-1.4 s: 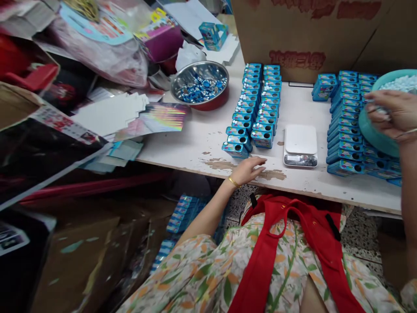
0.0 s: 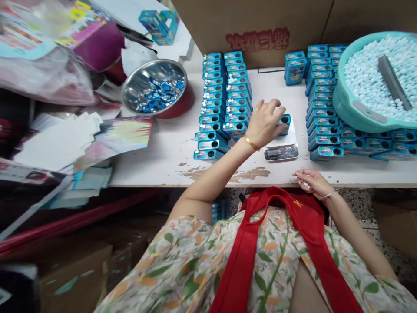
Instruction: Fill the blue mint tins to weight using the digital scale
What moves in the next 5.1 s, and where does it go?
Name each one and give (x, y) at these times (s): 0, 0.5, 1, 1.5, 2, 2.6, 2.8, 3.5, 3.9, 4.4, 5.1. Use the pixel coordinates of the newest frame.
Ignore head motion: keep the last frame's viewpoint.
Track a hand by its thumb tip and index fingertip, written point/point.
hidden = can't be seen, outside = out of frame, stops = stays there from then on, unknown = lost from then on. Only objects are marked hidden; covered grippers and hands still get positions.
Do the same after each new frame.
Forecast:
blue mint tin: (281, 124) (278, 124) (278, 124) (278, 124) (278, 124) (278, 124) (278, 124) (278, 124) (278, 124) (283, 107) (295, 75)
handful of white mints: (306, 183) (306, 144) (297, 127) (290, 114) (293, 115) (305, 127) (303, 127) (290, 157) (291, 171) (303, 186) (306, 183)
left hand: (284, 120)/(283, 114) (260, 164)/(258, 155) (258, 161)/(258, 155) (259, 158)/(260, 155) (260, 158)/(260, 155) (258, 146)/(258, 139) (262, 129)/(262, 123) (277, 129)/(273, 130) (292, 162)/(290, 161) (280, 109)/(284, 100) (264, 102)/(262, 96)
right hand: (296, 174)/(295, 176) (289, 133)/(294, 135) (276, 118)/(281, 118) (282, 122)/(282, 120) (275, 109)/(283, 112) (290, 116)/(297, 121) (288, 115)/(292, 122) (285, 146)/(284, 151) (284, 152)/(284, 161) (296, 173)/(294, 178) (298, 172)/(296, 177)

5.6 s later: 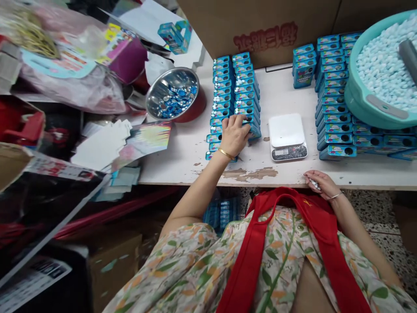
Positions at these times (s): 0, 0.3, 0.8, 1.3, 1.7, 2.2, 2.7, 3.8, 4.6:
blue mint tin: (248, 130) (288, 125) stops
handful of white mints: (314, 183) (313, 184) (312, 184) (307, 115) (300, 110) (305, 124) (311, 140) (296, 162) (311, 177)
left hand: (256, 131)/(251, 132) (288, 126)/(289, 121) (268, 150)/(267, 143) (267, 169)/(264, 159) (267, 170)/(264, 160) (267, 170)/(264, 161) (266, 169)/(264, 161) (280, 122)/(277, 120) (272, 120)/(273, 110)
right hand: (307, 173)/(305, 175) (307, 174)/(305, 175) (304, 173)/(303, 176) (289, 119)/(296, 121) (289, 116)/(293, 116) (286, 117)/(293, 112) (300, 133)/(304, 133) (288, 153)/(289, 154) (307, 167)/(305, 168)

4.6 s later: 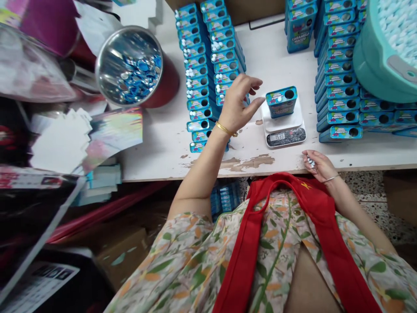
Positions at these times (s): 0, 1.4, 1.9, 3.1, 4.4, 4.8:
blue mint tin: (281, 102) (281, 102) (282, 101) (302, 34) stops
blue mint tin: (223, 101) (223, 101) (223, 101) (237, 102) (283, 100) (283, 100)
handful of white mints: (311, 163) hidden (314, 164) (316, 162) (307, 135) (301, 78)
left hand: (265, 99)/(264, 85) (256, 118)/(256, 113) (278, 117)/(275, 90) (240, 106)/(238, 106) (252, 139)/(252, 133) (254, 140)/(253, 134)
right hand: (307, 152)/(304, 153) (295, 86)/(292, 94) (310, 152)/(306, 154) (310, 154)/(308, 155) (295, 134)/(298, 129) (290, 88)/(290, 87)

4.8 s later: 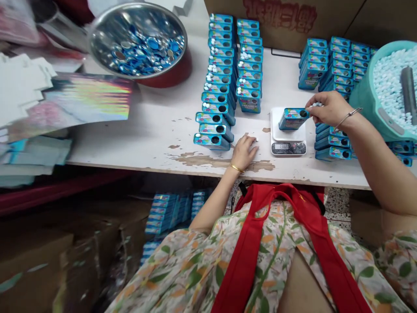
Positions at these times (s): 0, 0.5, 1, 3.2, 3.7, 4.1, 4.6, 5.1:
left hand: (257, 147)/(257, 141) (257, 148)/(256, 143) (256, 147)/(256, 143) (257, 144)/(256, 142) (292, 116)/(290, 116) (277, 125)/(275, 122) (262, 149)/(264, 148) unknown
right hand: (304, 111)/(305, 110) (305, 113)/(303, 114) (301, 115)/(302, 112) (340, 69)/(329, 55) (409, 133)/(389, 107) unknown

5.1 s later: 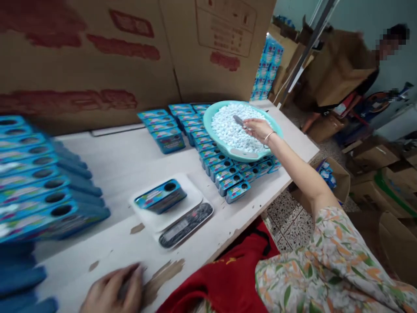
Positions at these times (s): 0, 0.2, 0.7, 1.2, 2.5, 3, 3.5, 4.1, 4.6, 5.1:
handful of white mints: (248, 130) (217, 140) (173, 176) (175, 172) (169, 173) hidden hidden hidden hidden hidden
right hand: (236, 111)/(246, 122) (201, 141)/(208, 139) (171, 180)/(162, 183) (167, 180)/(165, 182) (155, 172)/(163, 174) (163, 203)/(180, 198) (207, 223)/(214, 221) (200, 213)/(203, 209) (204, 236)/(205, 218) (212, 228)/(215, 225)

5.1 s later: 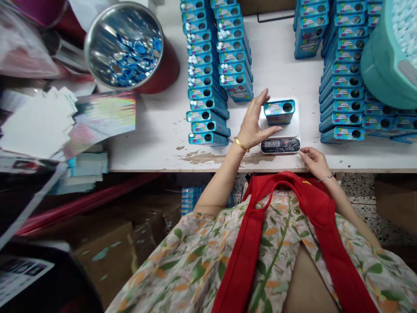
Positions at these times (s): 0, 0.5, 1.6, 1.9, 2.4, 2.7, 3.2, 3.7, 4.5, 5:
blue mint tin: (279, 112) (279, 112) (310, 64) (316, 44) (313, 47) stops
blue mint tin: (236, 86) (236, 86) (236, 86) (236, 86) (244, 89) (283, 110) stops
left hand: (280, 128)/(271, 97) (268, 113)/(262, 88) (305, 70)/(309, 53) (305, 57)/(308, 33) (246, 91)/(247, 91) (283, 111)/(281, 110) (256, 111)/(254, 104) (256, 125)/(256, 116) (287, 118)/(287, 95) (255, 132)/(254, 123)
right hand: (299, 153)/(299, 153) (301, 151)/(301, 152) (305, 154)/(300, 154) (305, 154)/(300, 154) (304, 152)/(303, 154) (304, 152)/(304, 154) (303, 151)/(305, 155) (303, 139)/(305, 142) (332, 69)/(326, 75) (412, 54)/(415, 41)

